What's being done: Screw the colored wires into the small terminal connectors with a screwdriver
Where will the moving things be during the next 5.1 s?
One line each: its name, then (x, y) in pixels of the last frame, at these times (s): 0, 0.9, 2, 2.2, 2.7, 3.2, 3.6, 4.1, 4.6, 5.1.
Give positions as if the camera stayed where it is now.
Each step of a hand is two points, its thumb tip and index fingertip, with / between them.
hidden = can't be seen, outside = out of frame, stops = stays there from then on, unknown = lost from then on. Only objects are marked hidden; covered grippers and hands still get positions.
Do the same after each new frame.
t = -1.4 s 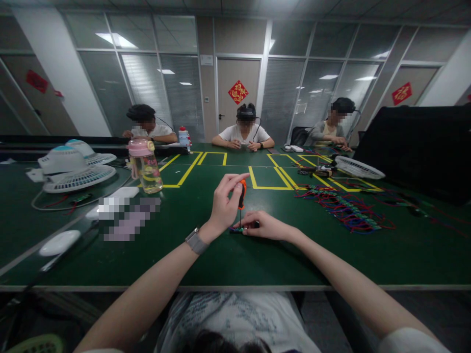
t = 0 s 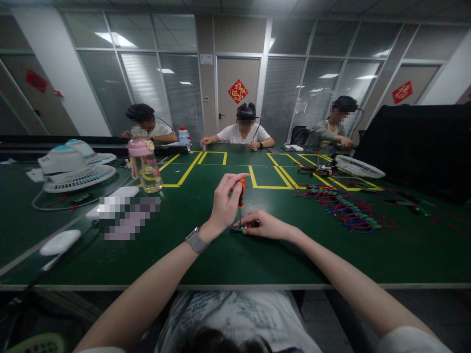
left hand: (240, 182)/(251, 176) (240, 184)/(250, 176) (246, 185)/(252, 178) (245, 184)/(251, 179) (248, 188)/(253, 183) (246, 187)/(254, 179) (242, 186)/(251, 180) (247, 188)/(251, 183) (252, 190)/(252, 182) (243, 186)/(252, 175)

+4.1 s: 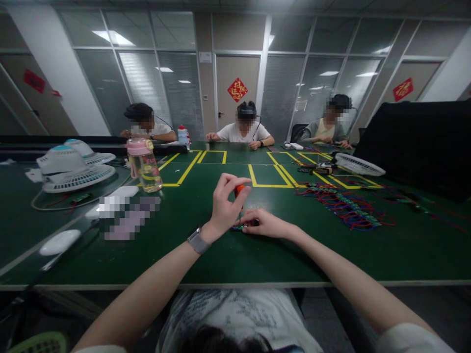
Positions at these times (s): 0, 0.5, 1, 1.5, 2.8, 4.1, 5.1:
left hand: (246, 186)/(251, 182) (252, 189)/(251, 180) (242, 185)/(252, 174) (243, 185)/(253, 175) (239, 183)/(249, 174) (245, 185)/(250, 180) (238, 183)/(248, 172)

